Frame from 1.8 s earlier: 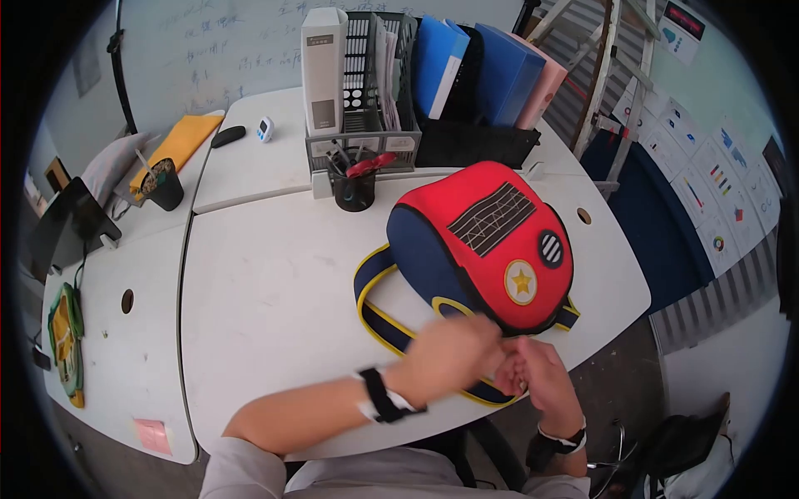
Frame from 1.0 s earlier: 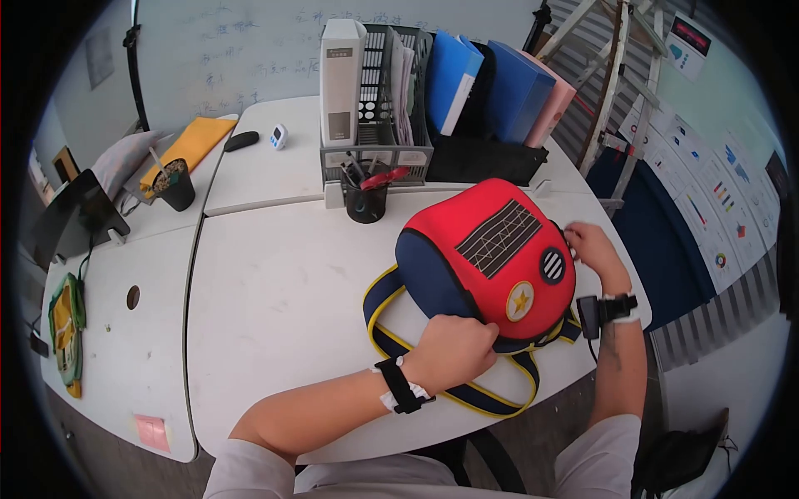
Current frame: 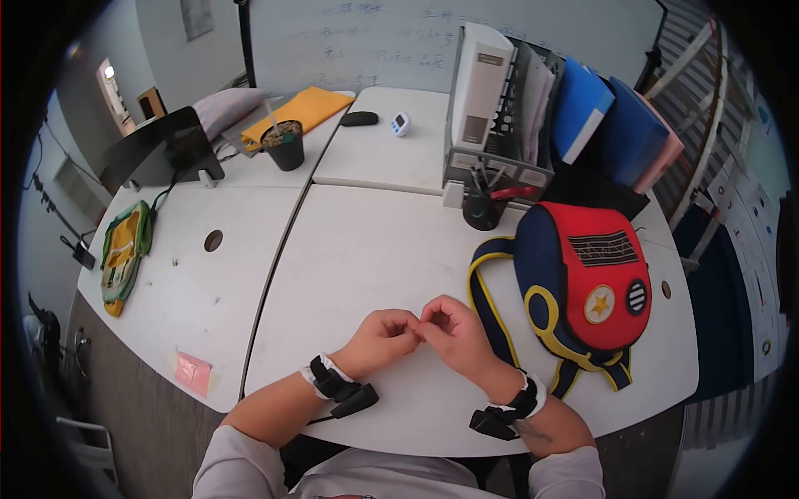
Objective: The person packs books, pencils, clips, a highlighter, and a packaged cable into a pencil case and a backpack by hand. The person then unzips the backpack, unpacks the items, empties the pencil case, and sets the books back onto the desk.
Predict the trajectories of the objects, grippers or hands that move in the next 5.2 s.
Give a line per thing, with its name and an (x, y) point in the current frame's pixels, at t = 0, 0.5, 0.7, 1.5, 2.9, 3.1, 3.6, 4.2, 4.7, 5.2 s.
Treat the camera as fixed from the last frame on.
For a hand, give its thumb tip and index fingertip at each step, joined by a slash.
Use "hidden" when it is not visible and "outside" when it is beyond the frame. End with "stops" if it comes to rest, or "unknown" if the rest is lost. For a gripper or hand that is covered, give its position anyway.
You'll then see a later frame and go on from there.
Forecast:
teal translucent pencil case: hidden hidden hidden hidden hidden hidden (602, 413) (474, 328) (387, 286) (382, 297)
packaged cable in green and clear bag: hidden hidden hidden hidden hidden hidden (559, 390) (373, 220) stops
bunch of colored pencils and yellow highlighter: hidden hidden hidden hidden hidden hidden hidden (479, 329) (399, 283) (414, 301)
left hand: (420, 339)/(425, 337) (407, 326)/(404, 329) (406, 326)/(402, 328) (433, 332)/(434, 332) (585, 304)/(622, 265) (580, 309)/(614, 266) (521, 374)/(537, 358) (360, 249)/(365, 243) (397, 319)/(409, 278) (407, 337)/(421, 304)
right hand: (421, 325)/(426, 323) (459, 327)/(451, 307) (617, 257)/(622, 224) (585, 371)/(593, 381) (594, 242)/(619, 236) (603, 256)/(616, 250) (611, 437)/(602, 398) (496, 341)/(486, 309) (402, 319)/(415, 264) (410, 339)/(393, 282)

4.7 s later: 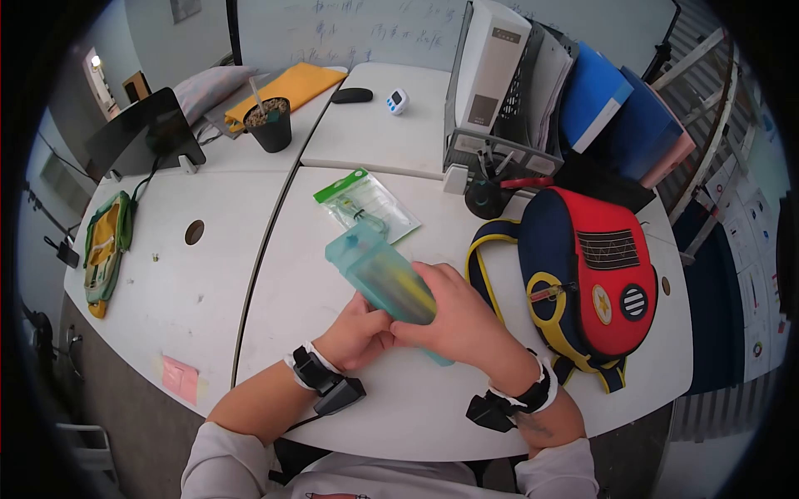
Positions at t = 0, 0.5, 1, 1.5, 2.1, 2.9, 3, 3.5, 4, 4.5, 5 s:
teal translucent pencil case: (387, 287) (382, 301) (443, 315) (431, 313) (459, 317) (455, 305) (431, 306) (424, 338) (406, 377) (391, 379) (401, 382)
bunch of colored pencils and yellow highlighter: (402, 287) (419, 307) (435, 327) (402, 327) (405, 337) (444, 220) stops
left hand: (399, 324)/(410, 275) (411, 345)/(424, 305) (403, 327)/(420, 280) (421, 316)/(433, 302) (426, 333)/(427, 318) (402, 273)/(431, 257) (395, 286)/(424, 258) (428, 371)/(412, 281) (419, 338)/(414, 291) (391, 320)/(412, 303) (398, 324)/(418, 308)
right hand: (405, 324)/(419, 261) (415, 348)/(395, 284) (475, 280)/(474, 274) (424, 283)/(437, 264) (483, 283)/(499, 255) (489, 276)/(502, 251) (450, 295)/(463, 275) (434, 274)/(462, 262) (402, 313)/(407, 300) (401, 314)/(396, 299) (404, 316)/(400, 301)

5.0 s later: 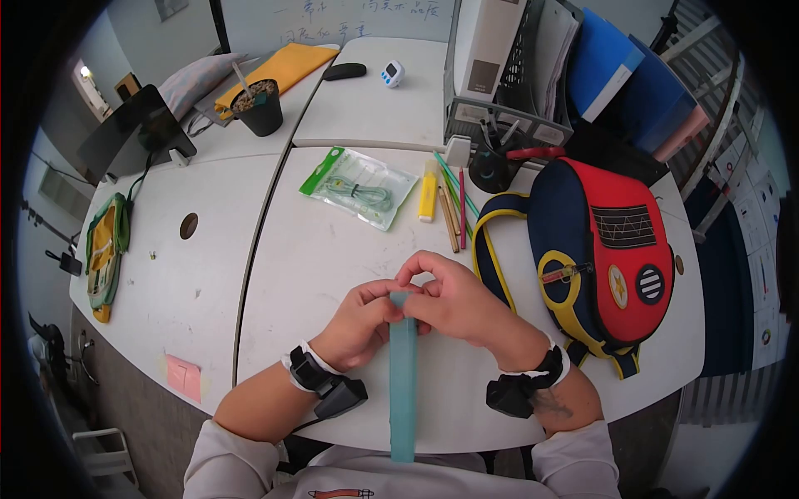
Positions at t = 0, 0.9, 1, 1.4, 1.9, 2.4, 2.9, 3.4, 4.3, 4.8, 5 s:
red and navy backpack: (602, 252) (602, 252) (602, 252) (602, 252) (602, 252) (602, 252) (602, 252) (606, 256) (639, 247) (628, 255) (628, 255)
teal translucent pencil case: (403, 374) (379, 356) (376, 352) (391, 356) (391, 358) (345, 251) (333, 194) stops
small colored binder clips: hidden (388, 292) (385, 288) (384, 297) (444, 239) (447, 177) stops
lavender spiral notebook: hidden hidden hidden hidden hidden hidden hidden hidden hidden (609, 416) (525, 396)
orange and blue book: hidden hidden hidden hidden hidden hidden hidden hidden hidden (517, 393) (417, 388)
left hand: (398, 312)/(420, 293) (370, 278)/(405, 261) (359, 272)/(400, 257) (364, 283)/(396, 260) (386, 292)/(404, 263) (285, 212)/(288, 201) (301, 228)/(286, 210) (437, 333)/(440, 324) (533, 330)/(563, 310) (514, 265)/(532, 257) (438, 320)/(469, 306)
right hand: (404, 303)/(400, 287) (444, 287)/(434, 262) (443, 284)/(429, 259) (395, 320)/(379, 279) (429, 255)/(433, 233) (471, 226)/(475, 205) (574, 356)/(575, 340) (655, 264)/(653, 241) (695, 260)/(678, 243) (623, 448)/(621, 383) (550, 429)/(557, 349)

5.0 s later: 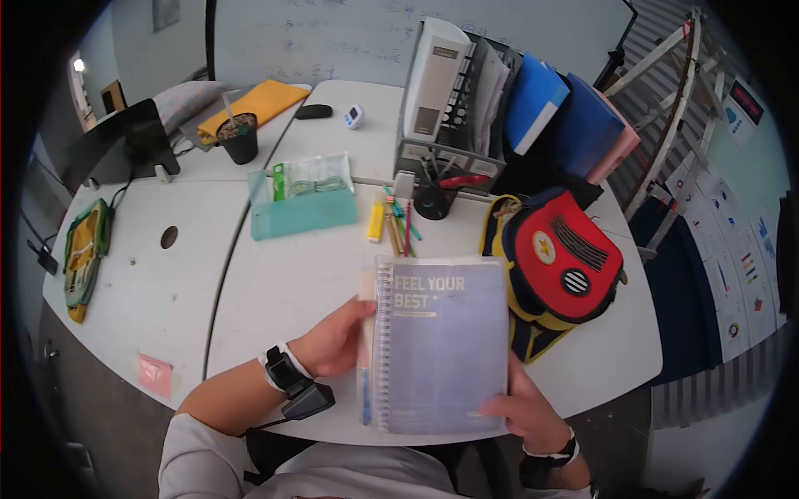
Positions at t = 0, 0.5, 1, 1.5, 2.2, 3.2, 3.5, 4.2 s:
lavender spiral notebook: (443, 346) (352, 270) (257, 180) stops
worn cream booklet: hidden (288, 323) (291, 295) (385, 213) stops
coverless textbook with pencil notes: hidden hidden hidden (334, 329) (330, 204) (305, 175) stops
orange and blue book: (366, 374) (290, 371) (285, 364) (285, 355) (333, 332) (359, 343) (375, 224) (375, 224)
coverless textbook with yellow highlights: hidden hidden hidden hidden hidden (303, 309) (324, 324) (461, 308)
purple children's book: hidden hidden hidden (384, 320) (380, 336) (379, 333) (379, 332) (330, 331)
left hand: (378, 305)/(407, 301) (292, 302)/(314, 282) (296, 304)/(302, 285) (280, 293)/(302, 280) (281, 294)/(303, 278) (284, 288)/(303, 279) (281, 287)/(302, 280) (283, 287)/(305, 289)
right hand: (486, 401)/(487, 338) (406, 258)/(399, 252) (371, 290)/(381, 265) (500, 255)/(515, 239) (406, 202)/(409, 191) (416, 298)/(411, 301) (435, 286)/(434, 280) (495, 270)/(506, 260)

